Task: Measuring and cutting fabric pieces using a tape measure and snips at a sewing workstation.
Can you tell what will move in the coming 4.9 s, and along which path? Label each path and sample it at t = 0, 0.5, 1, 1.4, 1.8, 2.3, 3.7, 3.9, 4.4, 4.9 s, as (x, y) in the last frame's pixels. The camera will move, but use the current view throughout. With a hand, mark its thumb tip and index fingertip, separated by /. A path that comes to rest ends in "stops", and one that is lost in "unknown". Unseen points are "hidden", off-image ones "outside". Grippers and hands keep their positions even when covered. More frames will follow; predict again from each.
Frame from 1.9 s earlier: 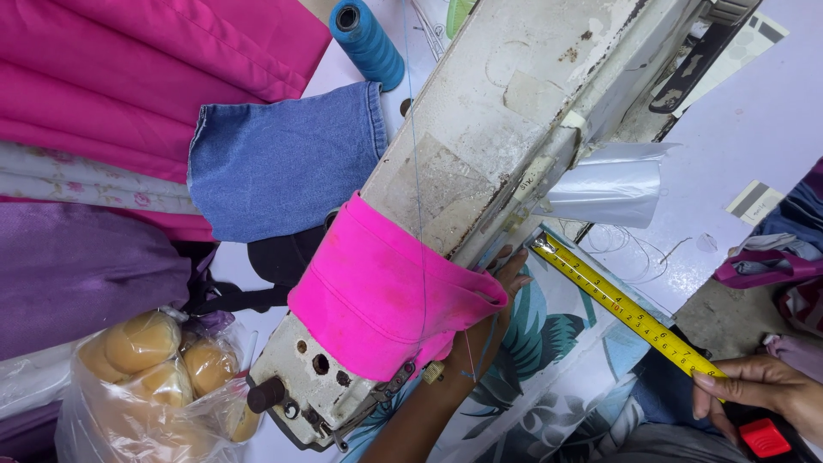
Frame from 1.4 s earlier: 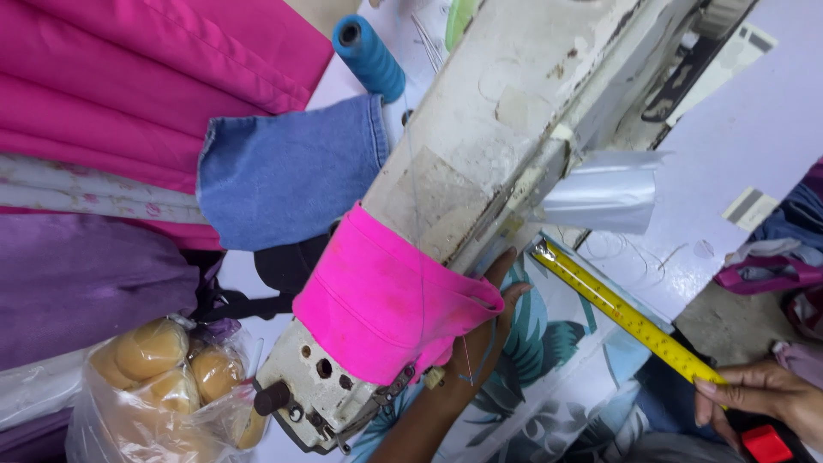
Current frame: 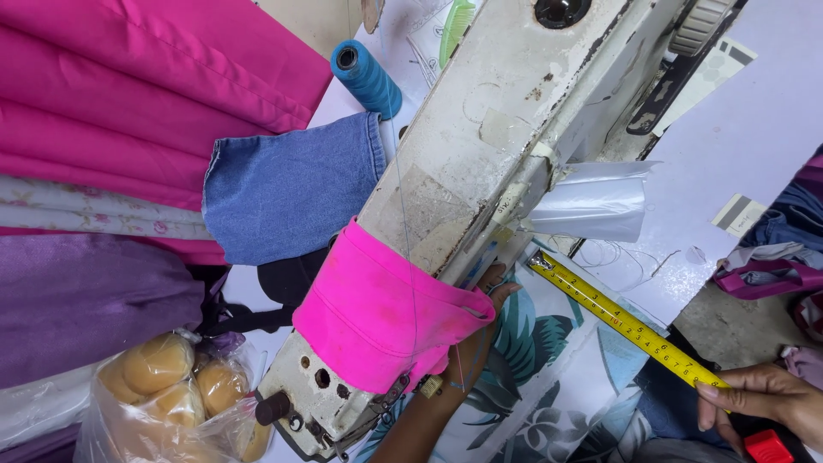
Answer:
yellow tape measure with red and black case: (671, 356) (686, 361) (682, 366) (686, 369) (688, 372) (685, 381) (682, 369) (678, 365) (677, 359) (677, 350)
white fabric with teal leaf print: (548, 370) (555, 376) (552, 381) (555, 383) (551, 382) (553, 387) (554, 383) (553, 384) (547, 389) (534, 392)
left hand: (527, 296)/(508, 270) (526, 307)/(526, 301) (536, 305)/(521, 278) (532, 303)/(516, 276) (533, 305)/(518, 276) (532, 298)/(517, 272) (526, 298)/(513, 274) (524, 297)/(511, 273) (525, 294)/(513, 271) (509, 342)/(490, 310)
right hand: (704, 390)/(704, 429) (719, 395)/(720, 437) (716, 398)/(717, 444) (720, 404)/(720, 448) (723, 407)/(718, 450) (719, 414)/(713, 457) (713, 404)/(710, 448) (711, 401)/(706, 443) (710, 394)/(703, 435) (707, 383)/(702, 421)

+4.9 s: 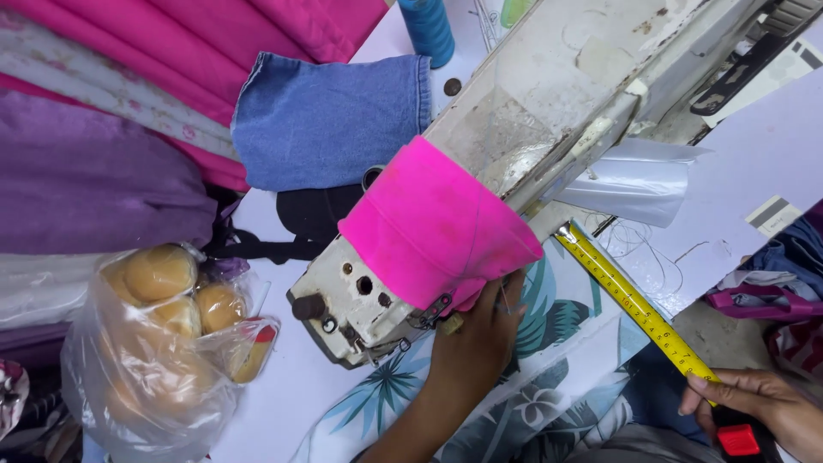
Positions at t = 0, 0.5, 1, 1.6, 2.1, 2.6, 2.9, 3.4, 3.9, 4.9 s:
yellow tape measure with red and black case: (671, 345) (687, 337) (691, 339) (705, 336) (661, 331) (619, 327) (615, 330) (647, 311) (652, 310) hidden
white fabric with teal leaf print: (527, 363) (469, 426) stops
left hand: (526, 303)/(517, 267) (445, 389)/(411, 354) (466, 385)/(434, 341) (467, 388)/(432, 346) (447, 402)/(433, 391) (481, 414)/(428, 360) (482, 413)/(426, 351) (483, 411)/(429, 349) (490, 404)/(428, 346) (473, 398)/(415, 349)
right hand: (695, 378)/(682, 412) (712, 378)/(699, 412) (711, 379)/(697, 408) (749, 372)/(732, 401) unknown

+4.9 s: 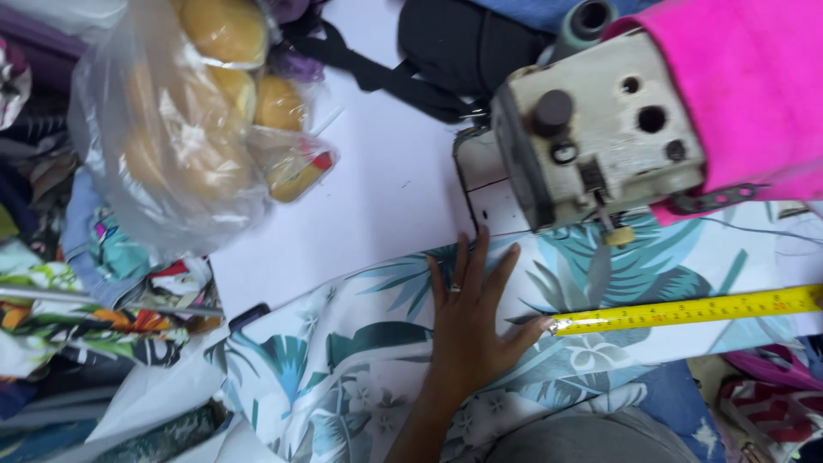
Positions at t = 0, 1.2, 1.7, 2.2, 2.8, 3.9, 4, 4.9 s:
left hand: (550, 322)/(515, 248) (540, 346)/(523, 257) (545, 340)/(530, 250) (545, 340)/(528, 252) (545, 336)/(529, 250) stops

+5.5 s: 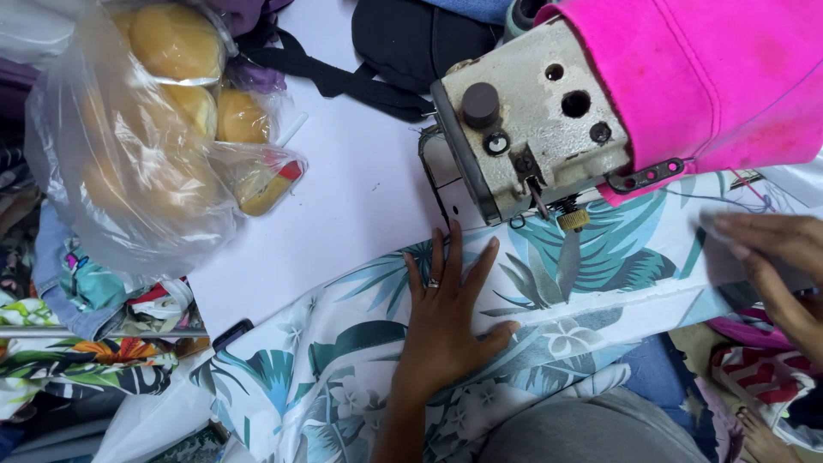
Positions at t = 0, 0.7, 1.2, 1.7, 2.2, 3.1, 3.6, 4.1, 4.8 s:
blue thread snips: hidden hidden hidden hidden hidden hidden hidden (685, 227) (602, 255)
left hand: (517, 321)/(493, 240) (520, 326)/(495, 242) (519, 325)/(494, 244) (520, 326)/(495, 245) (520, 325)/(493, 245) (516, 324)/(492, 240) (515, 328)/(493, 244) (511, 330)/(489, 245) (508, 348)/(491, 266)
right hand: (742, 254)/(717, 217) (735, 285)/(711, 258) (744, 285)/(728, 268) (733, 297)/(724, 278) (743, 300)/(731, 278) (659, 222)/(681, 180) (634, 170)/(627, 177) (697, 230)/(677, 217) (630, 276)/(621, 246)

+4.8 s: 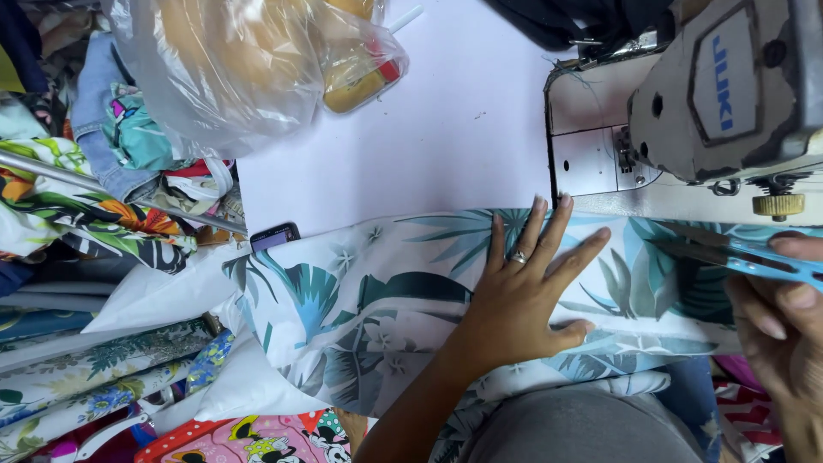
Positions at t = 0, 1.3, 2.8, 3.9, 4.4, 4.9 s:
white fabric with teal leaf print: (482, 309) (482, 309) (482, 309) (463, 314) stops
blue thread snips: (746, 257) (709, 224) (663, 211) (662, 217) stops
left hand: (582, 327)/(606, 236) (586, 355)/(601, 259) (614, 372)/(611, 271) (619, 266)/(610, 262) (613, 262)/(607, 263) (612, 264)/(608, 265)
right hand: (779, 289)/(776, 254) (756, 204)/(733, 199) (664, 187)/(644, 169) (667, 197)/(638, 179) stops

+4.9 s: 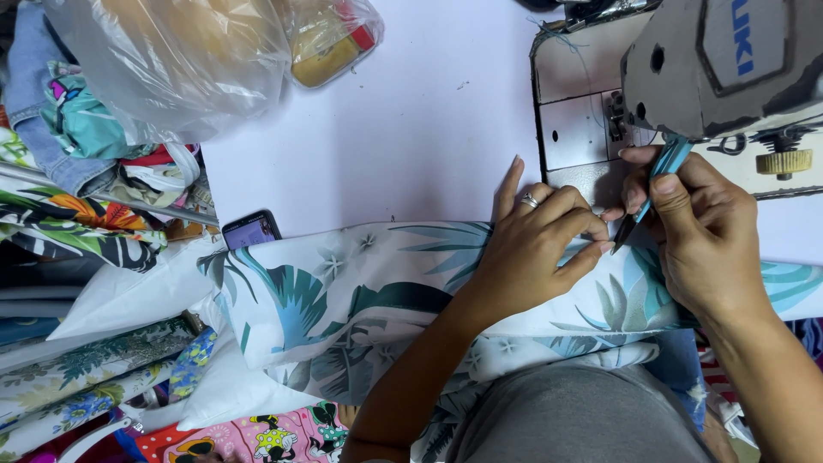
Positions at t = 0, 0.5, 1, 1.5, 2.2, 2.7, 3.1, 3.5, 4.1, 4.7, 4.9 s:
blue thread snips: (653, 189) (657, 193) (655, 192) (656, 194) (658, 191) (657, 192) (654, 192) (653, 194) (654, 196) (653, 196) (644, 203)
right hand: (658, 173)/(628, 153) (675, 169)/(636, 146) (664, 175)/(632, 148) (663, 179)/(631, 154) (662, 182)/(634, 162) (661, 187)/(631, 160) (652, 189)/(627, 161) (655, 190)/(624, 164) (656, 196)/(631, 158) (652, 194)/(627, 157) (644, 200)/(620, 162)

